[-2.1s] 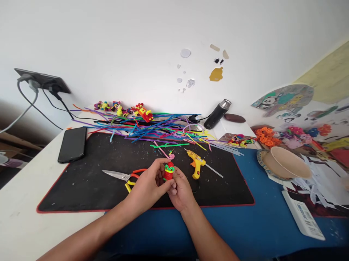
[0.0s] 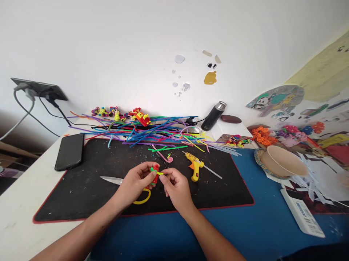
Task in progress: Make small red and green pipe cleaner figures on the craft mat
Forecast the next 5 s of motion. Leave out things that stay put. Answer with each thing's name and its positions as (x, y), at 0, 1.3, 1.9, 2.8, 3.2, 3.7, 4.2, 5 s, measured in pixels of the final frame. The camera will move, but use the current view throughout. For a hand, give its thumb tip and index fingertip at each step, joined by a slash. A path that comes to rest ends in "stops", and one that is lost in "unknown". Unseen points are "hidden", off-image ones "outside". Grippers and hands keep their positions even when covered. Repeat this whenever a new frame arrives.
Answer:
small red and green pipe cleaner figure with yellow band: (155, 173) (154, 175) (156, 174) (152, 185) (154, 169) (158, 173) (157, 178) (158, 173)
left hand: (160, 172)/(159, 168) (160, 173)/(158, 169) (159, 177)/(160, 171) (159, 180)/(161, 182) (156, 171)/(158, 165) (158, 177)/(162, 169) (163, 179)/(164, 176) (159, 176)/(161, 168)
right hand: (161, 175)/(161, 177) (162, 177)/(162, 179) (160, 176)/(162, 180) (159, 185)/(160, 190) (165, 171)/(162, 177) (161, 176)/(162, 181) (165, 182)/(167, 188) (165, 172)/(165, 180)

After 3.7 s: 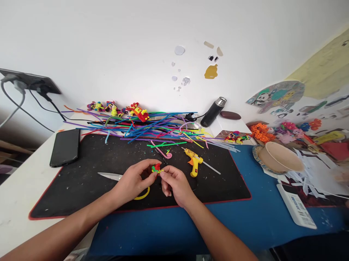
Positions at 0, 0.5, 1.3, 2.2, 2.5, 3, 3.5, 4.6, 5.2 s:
left hand: (157, 173)/(161, 165) (162, 175)/(163, 172) (158, 172)/(160, 163) (159, 174)/(163, 168) (159, 177)/(163, 173) (160, 172)/(162, 164) stops
right hand: (160, 171)/(161, 176) (164, 178)/(166, 184) (164, 168)/(164, 176) (160, 173)/(164, 177) (163, 179)/(164, 183) (166, 170)/(163, 178) (163, 173)/(165, 179) (161, 172)/(165, 180) (164, 169)/(166, 179)

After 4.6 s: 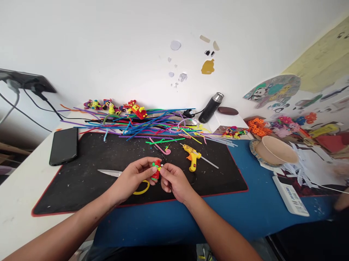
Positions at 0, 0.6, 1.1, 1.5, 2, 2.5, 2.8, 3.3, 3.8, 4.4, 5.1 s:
small red and green pipe cleaner figure with yellow band: (156, 170) (159, 168) (157, 170) (156, 164) (156, 149) (157, 141) (161, 140) (163, 143) stops
left hand: (159, 168)/(162, 162) (161, 169)/(162, 161) (161, 170)/(161, 163) (159, 164)/(160, 156) (160, 151)/(159, 151) (161, 144)/(160, 143) (164, 143)/(161, 144) (166, 147)/(164, 146) (169, 150)/(165, 149) stops
right hand: (160, 167)/(164, 175) (163, 164)/(166, 174) (161, 167)/(164, 174) (163, 162)/(163, 171) (158, 153)/(158, 155) (162, 142)/(159, 145) (163, 144)/(160, 145) (166, 144)/(164, 149) (167, 145)/(167, 151) stops

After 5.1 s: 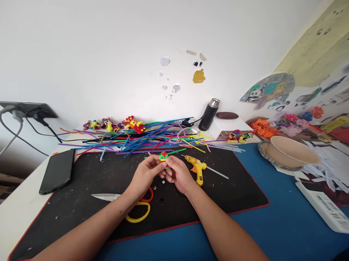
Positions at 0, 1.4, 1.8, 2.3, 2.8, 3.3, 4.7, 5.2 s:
small red and green pipe cleaner figure with yellow band: (164, 157) (163, 160) (163, 158) (163, 160) (163, 161) (160, 159) (157, 162) (158, 163)
left hand: (168, 163)/(165, 163) (168, 165)/(165, 164) (166, 162)/(163, 162) (162, 159)/(161, 161) (163, 160)/(161, 162) (162, 157)/(160, 160) (162, 165)/(158, 162) (162, 165)/(160, 164)
right hand: (166, 158)/(168, 165) (165, 159)/(169, 166) (166, 158)/(167, 166) (165, 159)/(167, 165) (166, 158)/(169, 165) (161, 163)/(162, 163) (155, 168)/(157, 171) (155, 170)/(161, 173)

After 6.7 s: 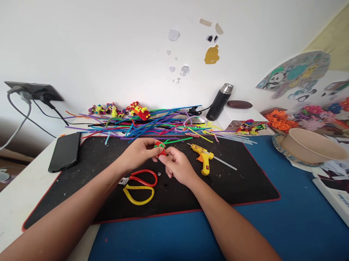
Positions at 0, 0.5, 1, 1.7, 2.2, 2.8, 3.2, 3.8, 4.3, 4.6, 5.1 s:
left hand: (167, 149)/(163, 152) (167, 150)/(164, 152) (166, 151)/(163, 153) (160, 140)/(162, 140) (161, 147)/(162, 148) (164, 151)/(162, 152) stops

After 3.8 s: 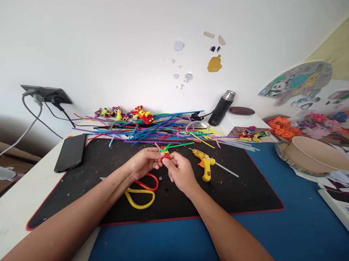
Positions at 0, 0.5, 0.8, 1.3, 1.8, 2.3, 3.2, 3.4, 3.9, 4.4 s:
left hand: (167, 156)/(166, 156) (167, 156)/(166, 156) (167, 154)/(166, 155) (167, 153)/(165, 155) (167, 153)/(166, 154) (164, 149)/(164, 151) (166, 150)/(162, 154) (166, 150)/(162, 154) (166, 151)/(162, 154) (153, 131)/(153, 130)

